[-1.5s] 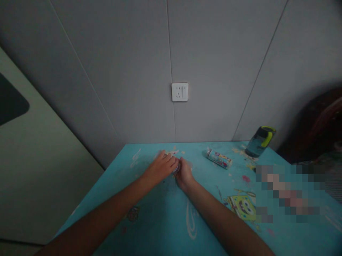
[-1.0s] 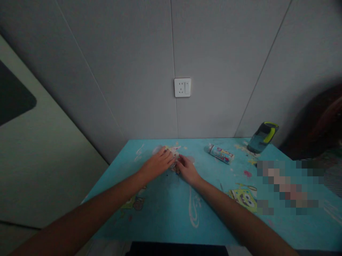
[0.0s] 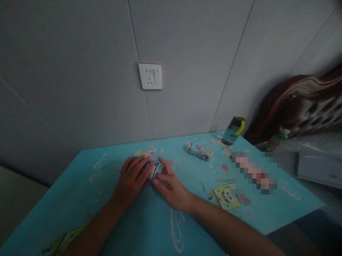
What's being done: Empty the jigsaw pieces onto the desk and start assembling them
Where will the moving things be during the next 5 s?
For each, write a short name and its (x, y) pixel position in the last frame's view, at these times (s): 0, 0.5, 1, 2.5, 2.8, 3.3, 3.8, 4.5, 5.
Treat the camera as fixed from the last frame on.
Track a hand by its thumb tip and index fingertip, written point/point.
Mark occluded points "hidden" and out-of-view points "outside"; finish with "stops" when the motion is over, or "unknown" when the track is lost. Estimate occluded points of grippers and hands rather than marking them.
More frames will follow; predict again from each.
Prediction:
clear puzzle tube with blue picture insert: (154, 170) (139, 176) (150, 177) (149, 182) (153, 189) (149, 189) (149, 180) (147, 181) (150, 187)
left hand: (149, 173)/(153, 163) (145, 178)/(135, 163) (150, 184)/(148, 166) (151, 192)/(148, 169) (152, 204)/(153, 174) (151, 208)/(156, 173) (151, 194)/(152, 168) (150, 200)/(148, 170) (149, 208)/(154, 180)
right hand: (152, 184)/(147, 186) (152, 193)/(147, 177) (152, 191)/(145, 178) (157, 200)/(148, 185) (162, 195)/(158, 196) (156, 206)/(150, 206) (153, 187)/(148, 190) (168, 181)/(152, 171) (163, 189)/(150, 190)

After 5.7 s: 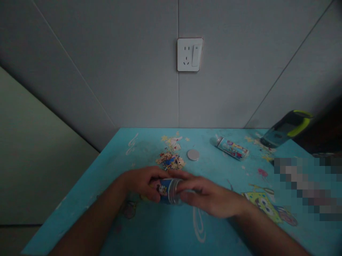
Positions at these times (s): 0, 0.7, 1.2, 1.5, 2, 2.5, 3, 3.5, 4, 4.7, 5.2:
clear puzzle tube with blue picture insert: (167, 191) (146, 139) (150, 139) (145, 141) stops
clear puzzle tube with white label: (232, 149) (232, 149) (232, 149) (227, 145) (224, 177) (242, 200) (232, 190) (230, 173) (254, 188) (265, 184) (261, 179)
round silver lid: (193, 154) (193, 154) (193, 154) (193, 154) (193, 154) (193, 154) (193, 154) (193, 154) (232, 143) (252, 137) (242, 137)
round silver lid: (217, 142) (217, 142) (219, 142) (220, 142) (209, 174) (229, 193) (213, 176) (189, 144) (207, 147) (234, 137) (227, 138)
SpongeBob picture sheet: (234, 149) (234, 149) (234, 149) (229, 157) (219, 174) (237, 194) (227, 185) (229, 172) (245, 187) (249, 187) (247, 179)
pile of blue and tan jigsaw pieces: (171, 161) (167, 161) (174, 171) stops
left hand: (157, 204)/(172, 189) (153, 144)/(148, 135) (155, 145)/(150, 136) (150, 145)/(146, 143) (197, 184)/(201, 157) (231, 187)/(224, 178) (226, 176)/(214, 176) (196, 148)/(192, 138) (211, 152)/(212, 147) (237, 141)/(237, 133) (223, 137)/(220, 131)
right hand: (180, 200)/(172, 199) (163, 172)/(160, 159) (201, 159)/(199, 147) (224, 148)/(229, 137) (215, 191)/(206, 161) (230, 207)/(222, 177) (223, 194)/(220, 172) (231, 178)/(226, 163) (243, 198)/(242, 174) (248, 202)/(245, 171) (247, 189)/(247, 170)

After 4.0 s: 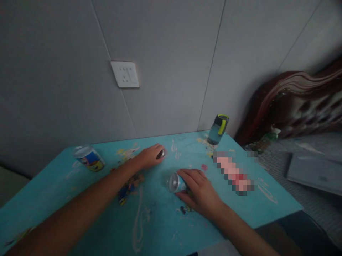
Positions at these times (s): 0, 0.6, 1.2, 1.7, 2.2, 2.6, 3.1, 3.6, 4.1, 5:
clear puzzle tube with white label: (179, 183) (185, 179) (187, 174) (173, 182) (161, 169) (159, 157) (166, 157) (179, 155) (180, 156) (188, 151)
round silver lid: (176, 148) (196, 139) stops
round silver lid: (161, 154) (189, 140) (181, 142) stops
SpongeBob picture sheet: (181, 184) (182, 185) (185, 177) (171, 185) (158, 172) (166, 155) (174, 154) (183, 154) (185, 155) (191, 151)
pile of pastel multicoloured jigsaw pieces: hidden hidden hidden hidden hidden (158, 181) (157, 180) (158, 178) (161, 176) (183, 176)
left hand: (165, 157)/(167, 153) (191, 143)/(192, 136) (176, 142)/(175, 136) (160, 196)/(162, 172) (159, 186)/(158, 167) (149, 186)/(147, 166) (148, 191)/(153, 183) (153, 200)/(153, 176) (168, 196)/(164, 171) (188, 185)/(191, 171)
right hand: (180, 195)/(178, 173) (182, 197)/(181, 170) (184, 186)/(186, 168) (172, 195)/(171, 175) (159, 174)/(160, 156) (161, 156)/(160, 144) (168, 152)/(171, 140) (183, 147)/(187, 140) (184, 151)/(188, 142) (198, 142)/(194, 141)

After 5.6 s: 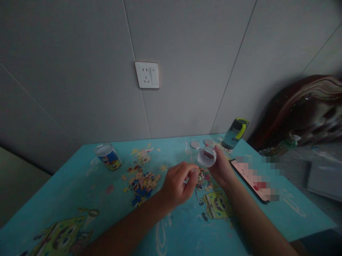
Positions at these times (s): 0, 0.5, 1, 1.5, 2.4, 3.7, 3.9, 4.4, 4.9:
clear puzzle tube with white label: (207, 156) (201, 156) (205, 155) (202, 158) (207, 158) (162, 179) (155, 182) stops
SpongeBob picture sheet: (207, 156) (202, 155) (206, 154) (203, 158) (208, 157) (159, 181) (153, 185) (149, 184) (150, 185)
left hand: (197, 175)/(200, 169) (203, 168)/(208, 176) (197, 168)/(204, 164) (186, 162)/(175, 189) (197, 169)/(191, 180) (166, 190)/(163, 170) (158, 192)/(156, 172) (152, 188)/(150, 171) (153, 189)/(152, 174)
right hand: (214, 147)/(207, 145) (212, 149)/(207, 144) (216, 150)/(214, 141) (213, 154)/(213, 142) (220, 157)/(221, 143) (181, 180)/(173, 175) (164, 186)/(157, 177) (159, 181)/(152, 176) (158, 181)/(156, 182)

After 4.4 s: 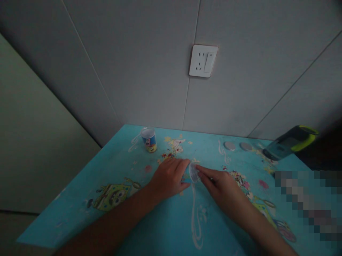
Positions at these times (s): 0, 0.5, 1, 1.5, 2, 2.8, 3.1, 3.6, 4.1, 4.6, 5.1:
clear puzzle tube with white label: (190, 173) (191, 174) (192, 174) (193, 175) (192, 178) (194, 177) (191, 179) (190, 180) (188, 173) (180, 160) (188, 173)
SpongeBob picture sheet: (187, 175) (189, 176) (190, 177) (192, 177) (191, 179) (193, 179) (191, 180) (198, 180) (201, 172) (224, 163) (225, 166)
left hand: (187, 179)/(190, 163) (189, 181)/(191, 166) (190, 180)/(193, 166) (190, 181)/(194, 166) (189, 182)/(194, 167) (191, 183)/(196, 167) (187, 184)/(193, 167) (188, 187)/(199, 169) (188, 182)/(197, 161) (182, 167)/(178, 146) (186, 183)/(189, 162)
right hand: (200, 175)/(191, 168) (199, 175)/(195, 175) (198, 173)/(195, 171) (201, 172)/(198, 174) (203, 176)/(202, 178) (200, 173)/(199, 178) (204, 179)/(202, 180) (211, 178)/(212, 179) (212, 183)/(211, 175) (245, 154)/(234, 151) (241, 151)/(227, 153)

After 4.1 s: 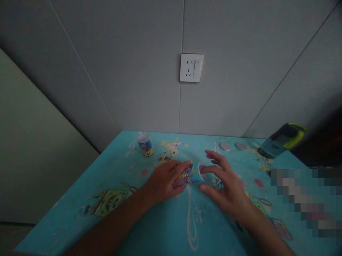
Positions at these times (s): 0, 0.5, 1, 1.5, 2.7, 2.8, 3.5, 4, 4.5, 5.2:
clear puzzle tube with white label: (183, 175) (175, 163) (182, 175) (174, 187) (179, 171) (179, 169) (167, 157) (184, 154) (219, 134) (219, 133)
SpongeBob picture sheet: (192, 173) (216, 163) (217, 166) (204, 177) (218, 164) (214, 157) (217, 152) (245, 158) (238, 164) (238, 164)
left hand: (183, 183)/(190, 163) (177, 169)/(172, 148) (180, 185)/(183, 164) (174, 202)/(186, 168) unknown
right hand: (203, 183)/(203, 175) (235, 153)/(226, 151) (232, 151)/(219, 153) (218, 165)/(213, 167) (207, 167)/(206, 146) (186, 188)/(187, 152) (217, 150)/(219, 146) (247, 165)/(245, 163) (251, 172)/(245, 164) (240, 181)/(237, 173)

